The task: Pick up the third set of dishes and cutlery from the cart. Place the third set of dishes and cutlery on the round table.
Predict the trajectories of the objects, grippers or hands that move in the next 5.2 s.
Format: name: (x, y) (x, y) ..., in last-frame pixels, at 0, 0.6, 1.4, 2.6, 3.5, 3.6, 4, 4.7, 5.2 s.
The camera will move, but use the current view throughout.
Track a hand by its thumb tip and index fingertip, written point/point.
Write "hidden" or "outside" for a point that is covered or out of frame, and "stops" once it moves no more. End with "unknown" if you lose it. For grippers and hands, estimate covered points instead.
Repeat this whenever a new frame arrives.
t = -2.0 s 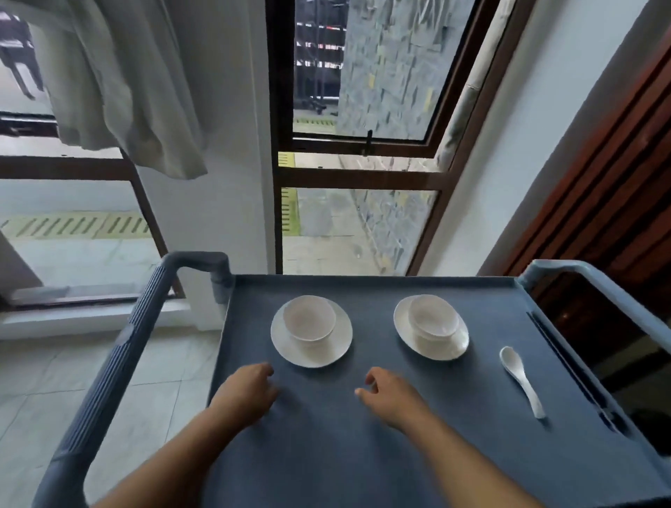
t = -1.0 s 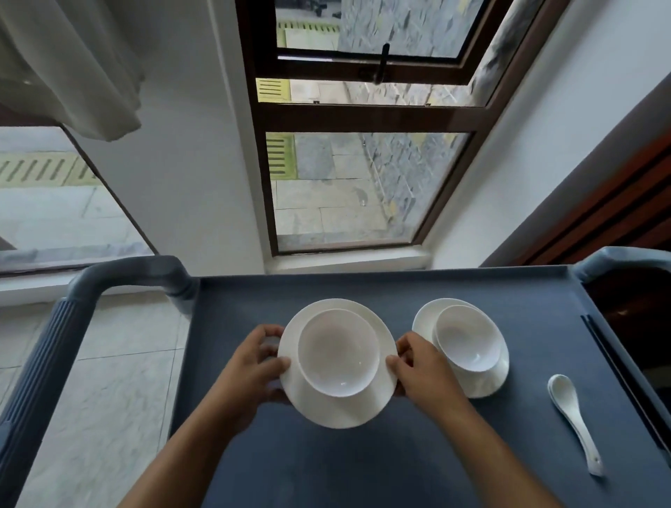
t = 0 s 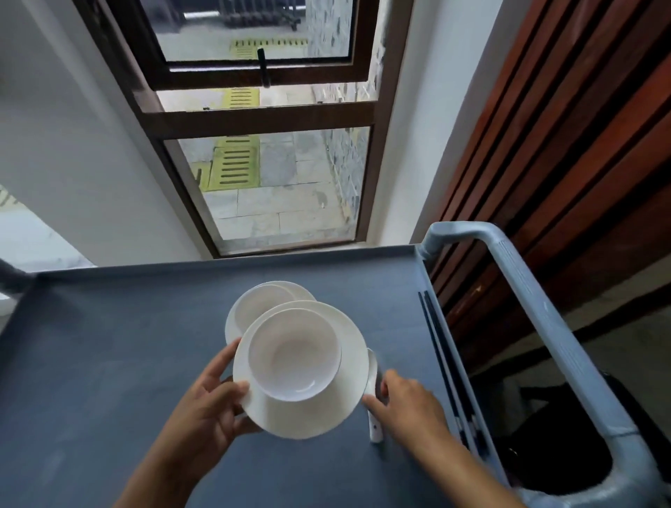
white bowl on white plate: (300, 366) (308, 368) (331, 365) (324, 374) outside outside hidden hidden hidden
white ceramic soup spoon: (372, 385) (412, 363) (439, 360) (443, 342) (191, 384) (129, 439) outside hidden hidden
pair of black chopsticks: (442, 367) (442, 367) (442, 367) (442, 376) (192, 413) (133, 467) outside hidden hidden
left hand: (248, 394)/(252, 343) (260, 390)/(270, 341) (285, 380)/(297, 334) (279, 391)/(290, 341) outside outside unknown
right hand: (362, 393)/(386, 396) (420, 384)/(423, 383) (447, 374)/(453, 373) (445, 362)/(454, 374) (161, 438)/(169, 446) outside outside unknown

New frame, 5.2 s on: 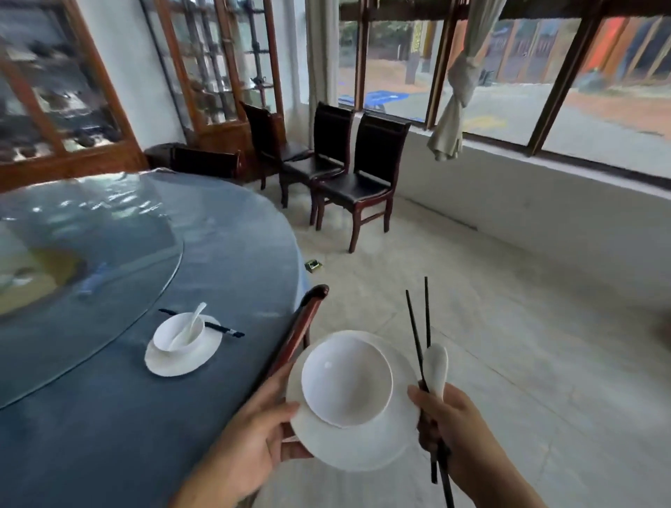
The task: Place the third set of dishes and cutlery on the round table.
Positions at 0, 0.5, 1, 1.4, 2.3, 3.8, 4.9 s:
white bowl on white plate: (351, 395) (362, 224) (344, 171) (305, 150) (213, 136) (171, 192) (171, 192)
white ceramic soup spoon: (436, 373) (402, 206) (368, 153) (319, 131) (211, 117) (148, 185) (137, 183)
pair of black chopsticks: (429, 388) (399, 206) (368, 152) (321, 130) (214, 120) (152, 186) (159, 178)
left hand: (305, 418)/(311, 362) (342, 228)/(336, 215) (336, 170)/(326, 166) (301, 147)/(289, 146) (218, 136)/(206, 134) (185, 197)/(180, 201) (176, 177)/(180, 174)
right hand: (406, 396)/(422, 410) (391, 219)/(398, 220) (363, 164)/(367, 164) (317, 141)/(321, 140) (215, 127)/(217, 127) (156, 192)/(160, 189) (144, 186)/(149, 192)

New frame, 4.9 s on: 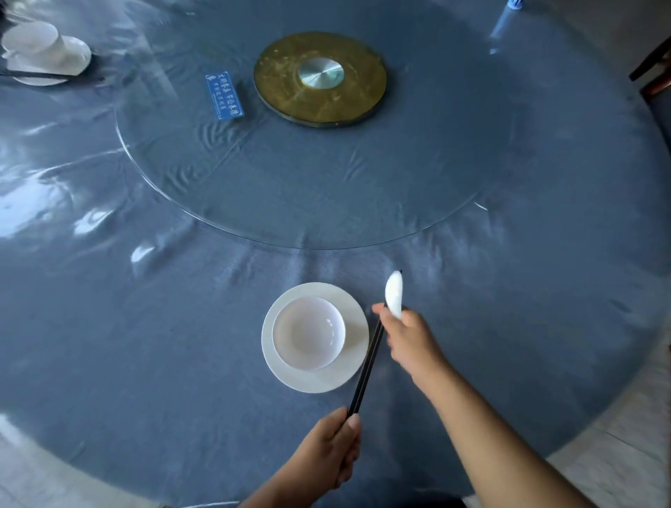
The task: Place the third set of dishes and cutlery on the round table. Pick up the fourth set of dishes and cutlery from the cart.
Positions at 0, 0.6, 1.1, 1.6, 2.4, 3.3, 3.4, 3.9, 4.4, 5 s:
white ceramic soup spoon: (394, 296) (369, 266) (357, 265) (380, 266) (323, 331) (328, 339) (328, 339) (328, 339) hidden hidden
pair of black chopsticks: (370, 356) (356, 348) (353, 345) (352, 343) (350, 353) (350, 353) (350, 353) (350, 353) hidden hidden
left hand: (356, 415)/(351, 439) (346, 430)/(355, 430) (355, 424)/(344, 440) (345, 422)/(334, 434) (284, 340)/(287, 306) (264, 347)/(267, 339) (243, 358)/(248, 352) outside outside outside
right hand: (382, 307)/(382, 324) (365, 285)/(361, 294) (356, 279)/(356, 293) (372, 279)/(383, 297) (335, 328)/(337, 308) (349, 318)/(361, 307) (348, 317)/(362, 302) outside/(78, 505) outside outside

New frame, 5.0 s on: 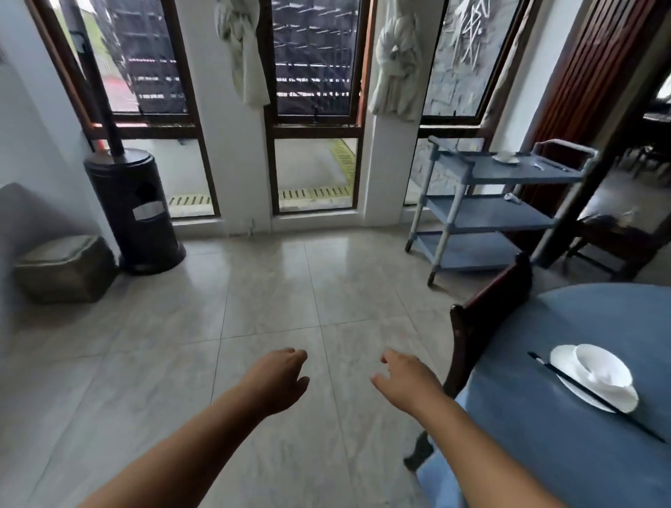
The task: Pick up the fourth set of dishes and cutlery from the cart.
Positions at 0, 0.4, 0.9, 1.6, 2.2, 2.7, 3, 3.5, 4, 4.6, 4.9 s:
white bowl on white plate: (505, 157) (505, 157) (505, 157) (505, 157) (505, 157) (505, 157) (505, 157) (507, 158) (514, 157) (534, 161) (531, 161)
left hand: (308, 374)/(299, 361) (369, 258)/(364, 253) (437, 207)/(436, 206) (500, 176)/(498, 177) (524, 165)/(520, 166) (518, 162)/(512, 163) (503, 159)/(501, 162) (496, 162)/(495, 160) (502, 161)/(502, 159) (521, 164)/(521, 163) (518, 164)/(518, 162)
right hand: (371, 372)/(382, 359) (410, 261)/(418, 261) (463, 216)/(470, 220) (517, 179)/(522, 182) (543, 166)/(546, 169) (541, 160)/(542, 162) (537, 161)/(541, 163) (530, 161)/(534, 162) (537, 160)/(540, 161) (553, 166)/(554, 165) (549, 168)/(554, 166)

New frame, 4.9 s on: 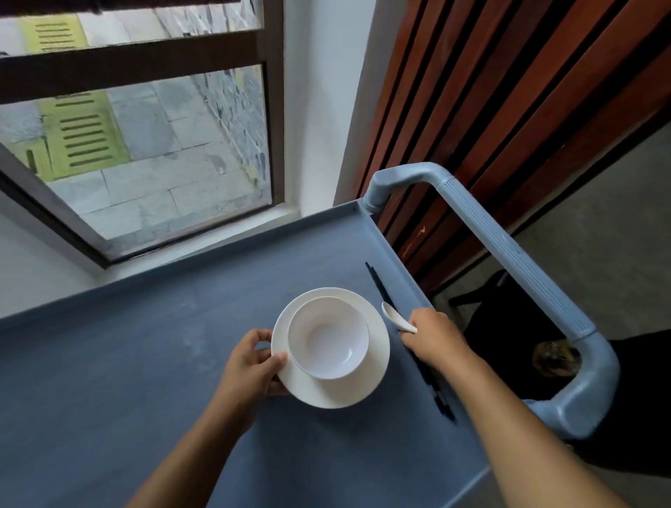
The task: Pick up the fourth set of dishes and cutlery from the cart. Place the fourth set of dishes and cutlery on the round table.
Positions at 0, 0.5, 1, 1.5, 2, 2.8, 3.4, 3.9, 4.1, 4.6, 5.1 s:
white bowl on white plate: (330, 346) (282, 395) outside hidden hidden hidden hidden hidden hidden hidden hidden
white ceramic soup spoon: (399, 319) (358, 331) outside hidden hidden hidden hidden hidden hidden hidden hidden
pair of black chopsticks: (410, 340) (365, 368) outside hidden hidden hidden hidden hidden hidden hidden hidden
left hand: (280, 357)/(281, 343) (225, 427)/(228, 404) outside unknown
right hand: (405, 331)/(419, 335) (360, 352)/(362, 361) outside unknown

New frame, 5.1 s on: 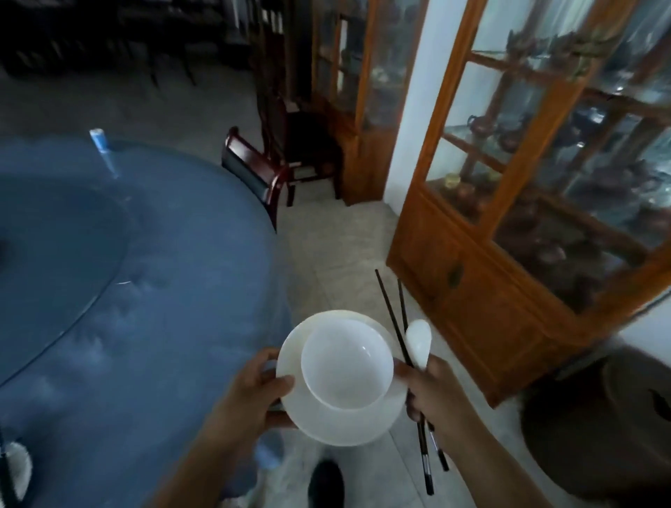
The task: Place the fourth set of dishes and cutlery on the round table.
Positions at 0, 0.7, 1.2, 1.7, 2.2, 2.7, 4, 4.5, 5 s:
white bowl on white plate: (344, 374) (328, 165) (277, 120) (207, 131) (190, 189) (188, 198) stops
white ceramic soup spoon: (419, 347) (361, 150) (293, 106) (206, 118) (175, 181) (173, 191) (171, 167) (146, 184) (146, 198)
pair of black chopsticks: (412, 375) (360, 163) (297, 114) (214, 123) (175, 182) (169, 193) (182, 169) (186, 181) (184, 190)
left hand: (295, 388)/(295, 363) (308, 171)/(306, 166) (264, 130)/(261, 120) (205, 139)/(195, 140) (198, 200)/(184, 195) (194, 208)/(178, 209) (209, 166)/(209, 167) (208, 179)/(209, 174) (206, 186)/(210, 180)
right hand: (387, 369)/(398, 377) (349, 162)/(352, 164) (289, 115)/(291, 116) (211, 129)/(216, 125) (184, 185)/(187, 183) (180, 192)/(184, 189) (179, 171)/(182, 172) (156, 188)/(161, 185) (154, 200)/(155, 195)

